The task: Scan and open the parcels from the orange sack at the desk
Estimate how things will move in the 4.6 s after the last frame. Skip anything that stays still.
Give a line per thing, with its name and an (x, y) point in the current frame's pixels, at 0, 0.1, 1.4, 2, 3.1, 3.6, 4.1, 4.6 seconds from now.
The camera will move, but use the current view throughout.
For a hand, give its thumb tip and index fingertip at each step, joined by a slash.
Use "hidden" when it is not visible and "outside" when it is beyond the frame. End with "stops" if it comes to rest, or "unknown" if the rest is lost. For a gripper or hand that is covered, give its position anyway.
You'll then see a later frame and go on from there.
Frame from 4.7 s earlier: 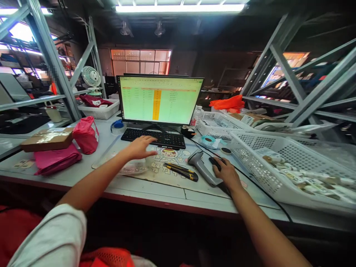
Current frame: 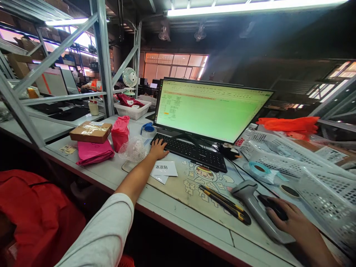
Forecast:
white printed sachet: (165, 168) (165, 168) (165, 168) (169, 170) (188, 177) (165, 172) (164, 176) (164, 177)
gray barcode scanner: (258, 208) (258, 208) (258, 208) (258, 208) (237, 216) (257, 194) (288, 208) (288, 208)
black computer mouse: hidden (273, 207) (275, 206) (283, 209) (299, 219) (299, 219) (280, 205) (282, 207)
left hand: (169, 151)/(166, 144) (168, 151)/(166, 143) (169, 152)/(169, 145) (166, 179)/(168, 174) (183, 172)/(188, 167) (161, 163)/(168, 161) (159, 168)/(162, 169) (160, 168)/(161, 170)

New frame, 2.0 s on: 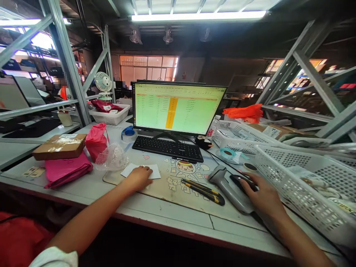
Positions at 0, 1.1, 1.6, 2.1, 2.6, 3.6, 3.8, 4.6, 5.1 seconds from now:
white printed sachet: (151, 171) (167, 173) (147, 174) (147, 177) stops
gray barcode scanner: (228, 188) (191, 201) (216, 176) (224, 186) stops
black computer mouse: (245, 183) (250, 191) (250, 191) (241, 182) stops
left hand: (150, 180)/(151, 175) (163, 171)/(167, 165) (143, 166)/(149, 162) (142, 171)/(145, 171) stops
right hand: (239, 179)/(238, 172) (198, 213)/(200, 212) (213, 180)/(216, 180) (232, 180)/(232, 171) (238, 182)/(235, 174) stops

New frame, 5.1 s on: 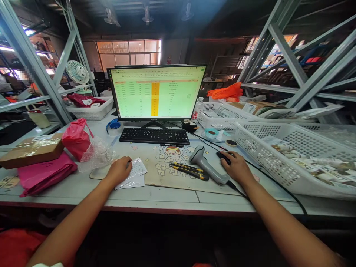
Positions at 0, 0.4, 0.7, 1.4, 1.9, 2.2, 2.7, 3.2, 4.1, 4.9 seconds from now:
clear bubble wrap bag: (97, 156) (97, 156) (97, 156) (97, 156) (97, 156) (97, 156) (97, 156) (97, 156) (97, 156) (112, 154)
white printed sachet: (136, 169) (136, 168) (126, 171) (126, 171) (126, 171) (126, 171) (126, 171) (131, 169) (149, 170) hidden
left hand: (131, 163)/(132, 163) (131, 163)/(132, 163) (137, 162)/(140, 164) (187, 152)/(184, 162) (184, 147)/(180, 138) (183, 148)/(181, 139) (170, 152)/(169, 144) (125, 183)/(124, 165) (136, 177)/(137, 172) unknown
right hand: (222, 158)/(220, 152) (221, 158)/(220, 152) (221, 159)/(220, 152) (221, 159)/(219, 153) (222, 159)/(220, 152) (221, 160)/(220, 152) (220, 160)/(217, 153) (218, 160)/(216, 153) (197, 157)/(192, 143) (216, 113)/(214, 118)

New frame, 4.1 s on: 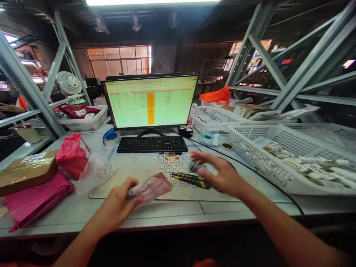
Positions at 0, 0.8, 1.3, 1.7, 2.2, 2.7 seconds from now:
clear bubble wrap bag: (96, 173) (111, 169) (118, 167) (159, 180) (209, 145) hidden
right hand: (198, 170)/(192, 155) (211, 122)/(209, 127) (169, 157)/(166, 149) (159, 194)/(158, 161) (227, 148)/(223, 144) (246, 141)/(246, 142)

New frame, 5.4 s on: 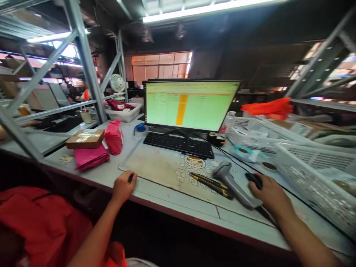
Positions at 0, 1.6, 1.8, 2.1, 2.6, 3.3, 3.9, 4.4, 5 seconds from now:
gray barcode scanner: (234, 184) (230, 170) (225, 167) (217, 163) (223, 176) stops
black computer mouse: (254, 180) hidden hidden hidden hidden (260, 187) stops
pink mailer parcel with white label: (113, 137) (152, 164) (154, 164) (151, 167) (143, 166) (144, 167) (138, 163) (132, 164) (138, 166)
yellow and black utility knife: (212, 185) (212, 185) (212, 185) (212, 185) (212, 185) (212, 185) (212, 185) (205, 178) (152, 149)
left hand: (136, 174)/(136, 176) (136, 154)/(135, 155) (137, 155)/(137, 155) (133, 158)/(132, 155) (125, 161)/(126, 162) (128, 161)/(127, 162) (124, 162)/(120, 161) (157, 188)/(158, 181) (125, 177)/(132, 179)
right hand: (251, 179)/(254, 174) (228, 179)/(238, 189) unknown

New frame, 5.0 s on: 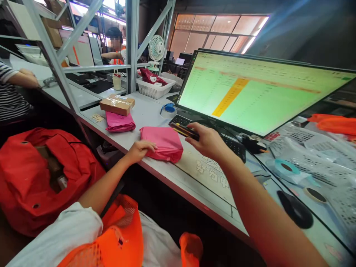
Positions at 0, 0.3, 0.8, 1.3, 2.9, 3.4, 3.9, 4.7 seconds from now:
gray barcode scanner: (264, 184) (264, 184) (264, 184) (264, 184) (264, 184) (258, 185) (240, 193) (258, 179)
pink mailer parcel with white label: (162, 144) (162, 149) (162, 147) (175, 163) hidden hidden hidden hidden
yellow and black utility knife: (185, 131) (152, 129) (218, 163) hidden (226, 175) stops
white product box: hidden hidden hidden hidden (173, 145) (186, 149) stops
left hand: (150, 150)/(156, 154) (148, 150)/(152, 156) (150, 152)/(154, 158) (175, 159)/(176, 156) (163, 144)/(155, 132) (177, 155)/(168, 140) (177, 155)/(168, 140) (175, 160)/(167, 145)
right hand: (186, 138)/(184, 127) (158, 132)/(153, 128) (222, 173)/(217, 162) (182, 143)/(181, 138) unknown

